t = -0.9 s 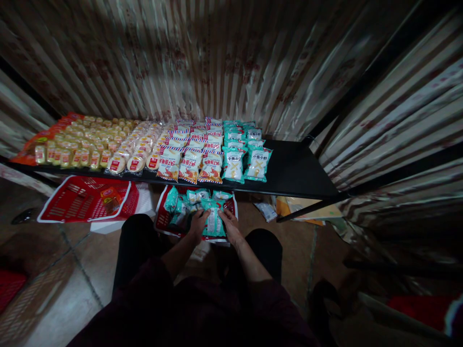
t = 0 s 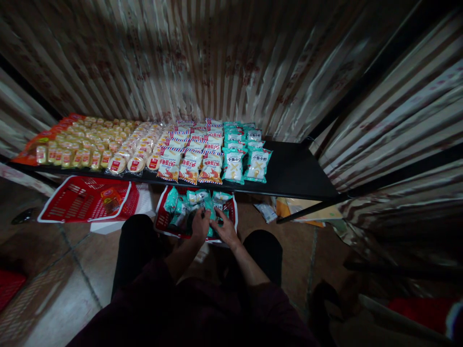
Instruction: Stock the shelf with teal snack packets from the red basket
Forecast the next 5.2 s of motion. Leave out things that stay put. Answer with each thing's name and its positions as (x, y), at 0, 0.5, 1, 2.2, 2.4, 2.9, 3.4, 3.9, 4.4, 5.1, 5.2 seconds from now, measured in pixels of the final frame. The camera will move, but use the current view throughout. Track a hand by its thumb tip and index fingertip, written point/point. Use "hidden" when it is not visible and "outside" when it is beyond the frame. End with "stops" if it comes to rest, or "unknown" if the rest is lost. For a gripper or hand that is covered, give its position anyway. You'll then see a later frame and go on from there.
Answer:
teal snack packet: (211, 216) (213, 213) (213, 213) (271, 177) (269, 172) (265, 171) (264, 170) (262, 168) stops
left hand: (208, 211)/(208, 209) (210, 214)/(214, 210) (211, 217)/(207, 212) (258, 189)/(256, 178) (258, 186)/(255, 174) (256, 190)/(255, 173) (255, 193)/(260, 176) (257, 194)/(259, 176) (258, 194)/(261, 175) (259, 200)/(261, 181) (258, 201)/(261, 181)
right hand: (211, 222)/(213, 208) (213, 221)/(216, 211) (219, 217)/(220, 208) (272, 187)/(277, 178) (271, 182)/(275, 175) (267, 178)/(278, 170) (268, 172)/(276, 166) (266, 164)/(268, 159) (266, 163)/(267, 158) (265, 173)/(277, 164) (266, 174)/(276, 166)

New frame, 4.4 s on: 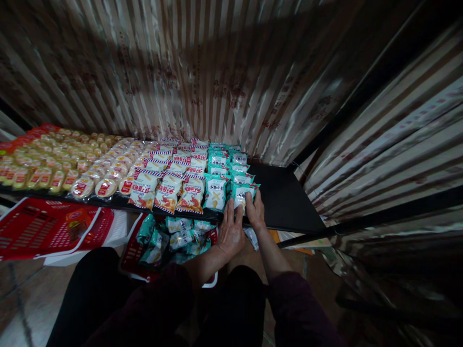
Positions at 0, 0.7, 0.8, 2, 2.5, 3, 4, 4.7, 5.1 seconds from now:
left hand: (239, 228)/(242, 206) (240, 235)/(242, 212) (239, 237)/(242, 213) (177, 260)/(183, 258) (184, 217)/(190, 203) (199, 198)/(198, 186) stops
right hand: (248, 193)/(250, 185) (247, 204)/(260, 193) (248, 205)/(260, 194) (193, 263)/(190, 256) (190, 198)/(187, 188) (191, 148)/(194, 140) (192, 156)/(195, 159) (197, 149)/(197, 147) (196, 154)/(197, 149)

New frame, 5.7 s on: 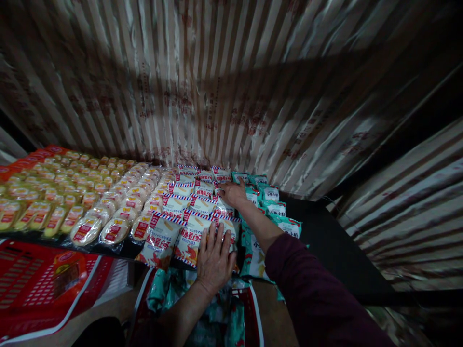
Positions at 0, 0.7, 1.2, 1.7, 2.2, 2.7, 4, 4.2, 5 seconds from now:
left hand: (235, 253)/(230, 232) (234, 252)/(231, 233) (233, 251)/(230, 232) (233, 252)/(230, 231) (208, 270)/(206, 247) (181, 333)/(194, 312) (155, 318)/(159, 299) (155, 319)/(157, 297) (163, 334)/(164, 306)
right hand: (221, 190)/(218, 188) (220, 178)/(220, 171) (217, 177)/(217, 176) (216, 178)/(214, 172) (213, 245)/(205, 228) (201, 338)/(194, 315) (221, 333)/(216, 326) (221, 332)/(216, 323) (230, 341)/(226, 334)

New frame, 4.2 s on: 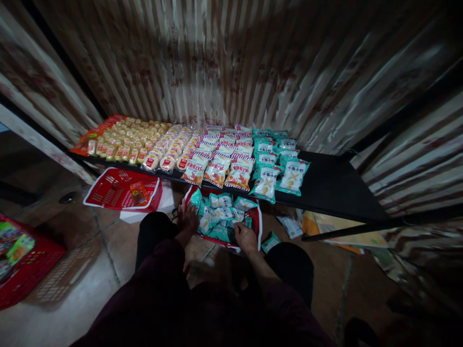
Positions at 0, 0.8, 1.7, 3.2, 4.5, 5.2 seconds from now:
red basket of teal packets: (221, 219) (227, 222) (236, 234) stops
left hand: (196, 214)/(197, 205) (201, 222)/(201, 211) (207, 235)/(206, 223) stops
right hand: (237, 226)/(234, 224) (243, 233)/(241, 232) (246, 243)/(243, 242) (247, 241)/(242, 238) (247, 241)/(242, 237) (252, 241)/(251, 234)

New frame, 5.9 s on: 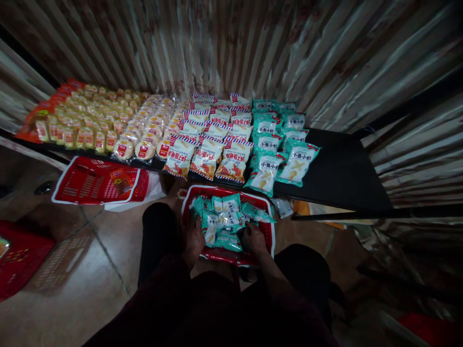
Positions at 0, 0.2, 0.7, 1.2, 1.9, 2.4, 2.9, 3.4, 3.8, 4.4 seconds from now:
red basket of teal packets: (227, 226) (228, 226) (229, 229) (235, 229) (235, 227) (240, 229) (231, 222) stops
left hand: (199, 230)/(199, 215) (199, 230)/(200, 215) (199, 231)/(201, 216) (207, 233)/(209, 217) (208, 233)/(207, 218) unknown
right hand: (248, 229)/(244, 222) (248, 229)/(244, 222) (248, 229)/(244, 223) (257, 228)/(251, 221) (255, 235)/(251, 233) (250, 232)/(246, 227) (196, 161)/(195, 146) (200, 161)/(200, 143) (202, 160)/(203, 142) (198, 163)/(203, 144)

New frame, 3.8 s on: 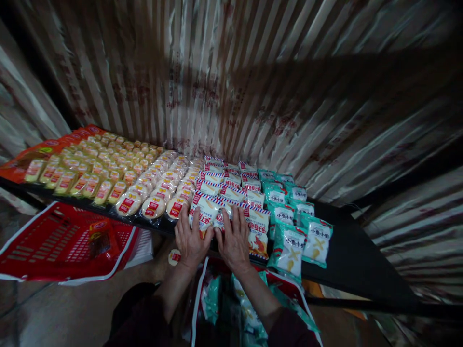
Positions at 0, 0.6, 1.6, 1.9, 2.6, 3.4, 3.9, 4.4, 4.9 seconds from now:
left hand: (209, 226)/(199, 209) (210, 228)/(202, 210) (211, 229)/(206, 212) (209, 231)/(204, 212) (209, 230)/(201, 211) (212, 231)/(204, 213) (214, 229)/(208, 213) stops
right hand: (219, 229)/(223, 211) (215, 233)/(222, 212) (215, 233)/(220, 213) (215, 233)/(219, 213) (222, 235)/(222, 216) (222, 239)/(219, 222) (227, 235)/(219, 224) (232, 245)/(229, 226) (241, 247)/(245, 230)

